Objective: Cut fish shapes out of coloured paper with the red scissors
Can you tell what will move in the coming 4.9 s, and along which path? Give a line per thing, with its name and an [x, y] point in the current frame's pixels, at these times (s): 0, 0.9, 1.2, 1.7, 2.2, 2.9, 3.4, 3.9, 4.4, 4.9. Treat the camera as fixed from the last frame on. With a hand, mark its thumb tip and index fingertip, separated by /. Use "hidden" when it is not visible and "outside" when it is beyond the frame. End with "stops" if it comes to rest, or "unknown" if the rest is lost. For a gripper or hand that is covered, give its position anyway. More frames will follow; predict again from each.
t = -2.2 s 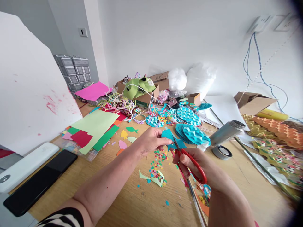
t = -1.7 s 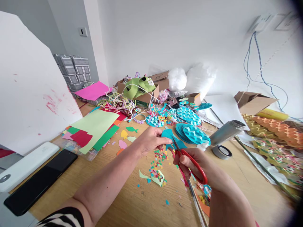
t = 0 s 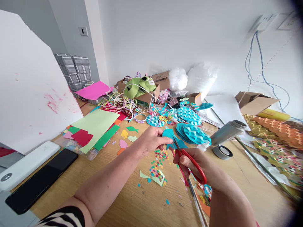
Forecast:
blue paper being shaped into a fish: [170, 137] [171, 138] [171, 138] [172, 140] [172, 140] [171, 141] [173, 142] [175, 142] stops
left hand: [174, 141]/[170, 144] [174, 140]/[167, 142] [174, 142]/[169, 143] [175, 140]/[169, 142] [175, 140]/[169, 141] [174, 136]/[167, 134] [175, 140]/[172, 139] stops
right hand: [179, 158]/[177, 166] [179, 156]/[180, 168] [179, 158]/[177, 167] [180, 157]/[179, 168] [181, 156]/[178, 168] [180, 155]/[180, 167] [184, 153]/[178, 166] [187, 150]/[170, 159] [182, 150]/[169, 158] [183, 149]/[170, 158]

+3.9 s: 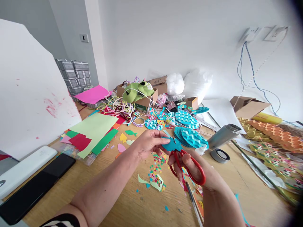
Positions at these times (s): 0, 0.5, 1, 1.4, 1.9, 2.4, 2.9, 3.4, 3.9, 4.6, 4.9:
right hand: [183, 153]/[168, 163] [179, 153]/[167, 162] [180, 152]/[167, 162] [179, 153]/[169, 164] [179, 153]/[170, 164] [179, 154]/[170, 165] [180, 154]/[170, 165] [179, 153]/[172, 166] [176, 153]/[172, 166] stops

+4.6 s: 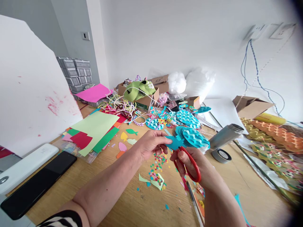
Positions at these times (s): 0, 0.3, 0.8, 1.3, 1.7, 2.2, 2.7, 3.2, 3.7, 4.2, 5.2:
red-handled scissors: [185, 160] [185, 159] [186, 160] [202, 159] [180, 175] [173, 175] [268, 217] [199, 161] [199, 153] [182, 158] [182, 158]
blue paper being shaped into a fish: [175, 143] [175, 142] [175, 142] [173, 140] [176, 141] [170, 137] [183, 160] [176, 157] [173, 140] [169, 137] [170, 137]
blue paper offcut: hidden hidden [172, 171] [172, 171] [178, 188] hidden hidden hidden hidden hidden hidden
left hand: [174, 141]/[171, 140] [174, 141]/[170, 139] [175, 141]/[171, 140] [173, 139]/[167, 135] [175, 138]/[168, 135] [170, 134]/[163, 129] [183, 159]/[179, 154] [178, 155]/[176, 155] [178, 141]/[175, 142] [174, 136]/[169, 138] [175, 137]/[170, 138]
right hand: [177, 150]/[172, 162] [177, 152]/[173, 164] [177, 151]/[176, 165] [181, 154]/[186, 160] [182, 174]/[180, 172] [179, 175]/[178, 174] [235, 188]/[245, 200] [176, 152]/[183, 151] [185, 140]/[181, 148] [169, 150]/[170, 161] [168, 150]/[171, 159]

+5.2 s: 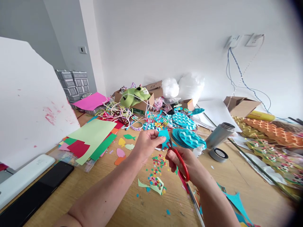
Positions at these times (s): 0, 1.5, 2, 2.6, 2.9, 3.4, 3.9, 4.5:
left hand: [169, 138]/[164, 139] [170, 140]/[167, 141] [170, 142]/[168, 143] stops
right hand: [163, 151]/[168, 160] [163, 152]/[172, 163] [163, 154]/[171, 164] [164, 154]/[172, 165] [165, 155]/[170, 165] [165, 154]/[172, 166] [165, 155]/[171, 166] [164, 156]/[175, 166]

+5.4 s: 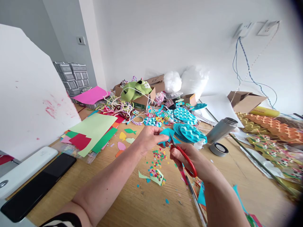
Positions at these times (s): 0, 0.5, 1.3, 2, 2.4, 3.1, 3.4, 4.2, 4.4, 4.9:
right hand: [169, 150]/[177, 162] [169, 148]/[177, 161] [170, 148]/[174, 162] stops

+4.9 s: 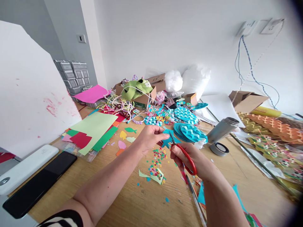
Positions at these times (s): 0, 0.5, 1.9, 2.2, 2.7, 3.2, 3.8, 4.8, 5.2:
red-handled scissors: [182, 153] [182, 153] [183, 154] [183, 154] [183, 154] [183, 154] [183, 154] [185, 154] [190, 146]
left hand: [172, 136]/[168, 138] [171, 135]/[168, 136] [173, 138]/[168, 141] [173, 138]/[168, 141] [172, 137]/[168, 139] [172, 138]/[168, 141] [172, 137]/[169, 141] [172, 136]/[169, 139] [174, 147]/[173, 139]
right hand: [169, 146]/[173, 160] [170, 145]/[175, 159] [168, 149]/[175, 161] [168, 150]/[176, 161] [168, 149]/[175, 161] [168, 151]/[177, 162] [168, 151]/[176, 161] [168, 149]/[178, 162] [171, 143]/[175, 145]

